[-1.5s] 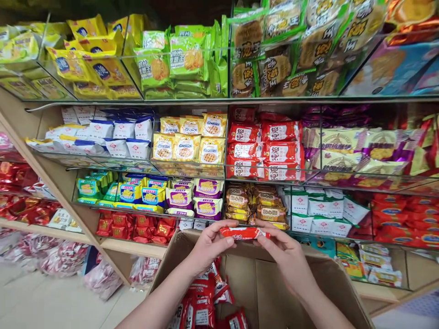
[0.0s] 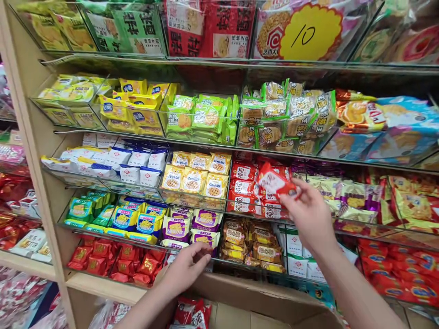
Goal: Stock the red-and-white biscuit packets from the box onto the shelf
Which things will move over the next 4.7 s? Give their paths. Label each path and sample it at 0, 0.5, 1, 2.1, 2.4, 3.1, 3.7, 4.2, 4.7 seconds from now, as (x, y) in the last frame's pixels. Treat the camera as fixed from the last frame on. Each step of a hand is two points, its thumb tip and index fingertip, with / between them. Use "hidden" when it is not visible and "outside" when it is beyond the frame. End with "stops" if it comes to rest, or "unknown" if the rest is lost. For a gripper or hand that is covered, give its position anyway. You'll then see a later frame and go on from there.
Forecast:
red-and-white biscuit packet: (276, 182) (256, 167) hidden hidden hidden hidden hidden hidden hidden
left hand: (211, 259)/(215, 256) (202, 264)/(210, 265) (201, 266)/(209, 267) stops
right hand: (278, 198)/(286, 183) (257, 164)/(254, 158) (252, 160)/(250, 158) unknown

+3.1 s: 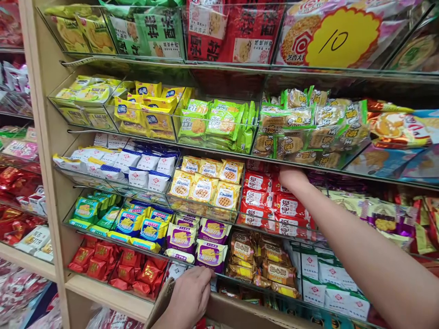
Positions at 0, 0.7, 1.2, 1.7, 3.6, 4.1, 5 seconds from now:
left hand: (207, 281)/(213, 285) (206, 281)/(213, 283) (205, 281)/(213, 284) (205, 281)/(213, 282) (207, 289)/(215, 290) (207, 286)/(216, 288) (254, 284)/(248, 261)
right hand: (282, 170)/(280, 167) (289, 178)/(288, 178) (276, 170)/(280, 173) (273, 166)/(270, 163) unknown

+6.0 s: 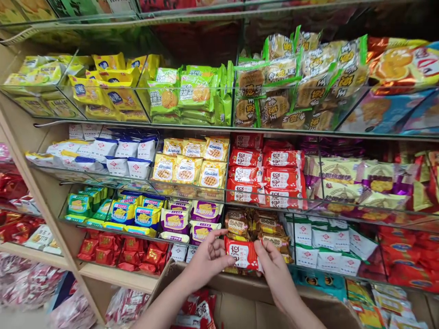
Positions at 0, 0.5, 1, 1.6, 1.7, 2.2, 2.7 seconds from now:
red-and-white biscuit packet: (242, 254) (243, 254) (241, 266) (237, 266) (239, 260) (249, 144) hidden
left hand: (234, 260)/(229, 232) (231, 250)/(231, 238) (222, 245)/(226, 251) (219, 242)/(223, 254) (213, 240)/(220, 249) (222, 244)/(225, 257) (225, 245)/(224, 261)
right hand: (257, 242)/(258, 256) (263, 249)/(264, 262) (261, 256)/(258, 269) (250, 283)/(242, 261) (257, 271)/(252, 252) (251, 150)/(257, 142) (255, 142)/(254, 144)

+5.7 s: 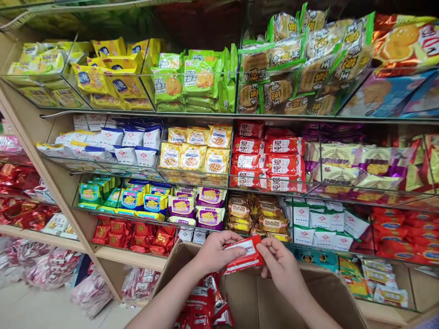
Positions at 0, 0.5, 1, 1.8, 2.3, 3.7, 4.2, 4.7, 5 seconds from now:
red-and-white biscuit packet: (243, 255) (246, 246) (244, 239) (285, 178) (243, 153) (296, 164) (303, 234) (301, 246) (304, 214)
left hand: (246, 252)/(245, 245) (234, 236)/(234, 228) (242, 237)/(240, 227) (233, 233)/(233, 231) (235, 237)/(235, 239) (260, 199)/(257, 174) (258, 174)/(254, 175) (264, 174)/(262, 171) (265, 170)/(261, 170)
right hand: (259, 244)/(258, 250) (264, 248)/(267, 255) (248, 263)/(244, 255) (295, 184)/(308, 169) (244, 153)/(237, 150) (295, 165)/(297, 159) (308, 230)/(306, 223) (300, 246)/(298, 235) (307, 186)/(296, 187)

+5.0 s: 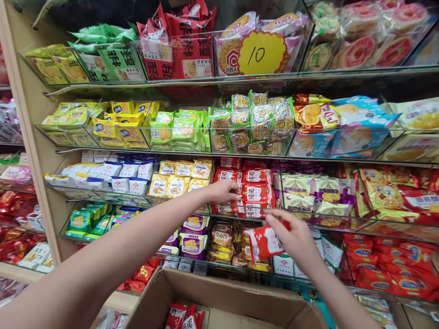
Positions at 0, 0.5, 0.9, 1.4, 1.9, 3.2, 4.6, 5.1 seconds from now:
red-and-white biscuit packet: (267, 241) (249, 209) (258, 212) (258, 213) (252, 235) (223, 195) stops
left hand: (240, 200)/(237, 200) (237, 195)/(236, 196) (234, 204)/(235, 204) (235, 207)/(235, 207) (249, 243)/(243, 216) (189, 273)/(190, 280) stops
right hand: (267, 215)/(263, 216) (235, 207)/(245, 203) (245, 203)/(252, 204) (251, 196)/(258, 203) (268, 206)/(260, 214) (225, 193)/(223, 188) (253, 203)/(257, 211) (245, 200)/(243, 205)

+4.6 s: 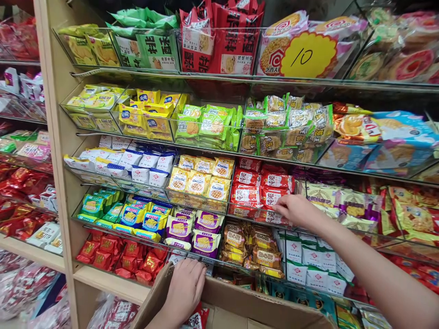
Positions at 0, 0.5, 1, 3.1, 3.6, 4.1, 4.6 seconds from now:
red-and-white biscuit packet: hidden hidden hidden hidden hidden (236, 324) (249, 258)
left hand: (204, 272)/(205, 277) (204, 270)/(206, 276) (252, 200)/(257, 195) (214, 309)/(231, 304) (215, 307)/(231, 306) (217, 279)/(229, 277) (240, 243)/(240, 257)
right hand: (275, 206)/(279, 215) (267, 203)/(263, 207) (268, 205)/(264, 208) unknown

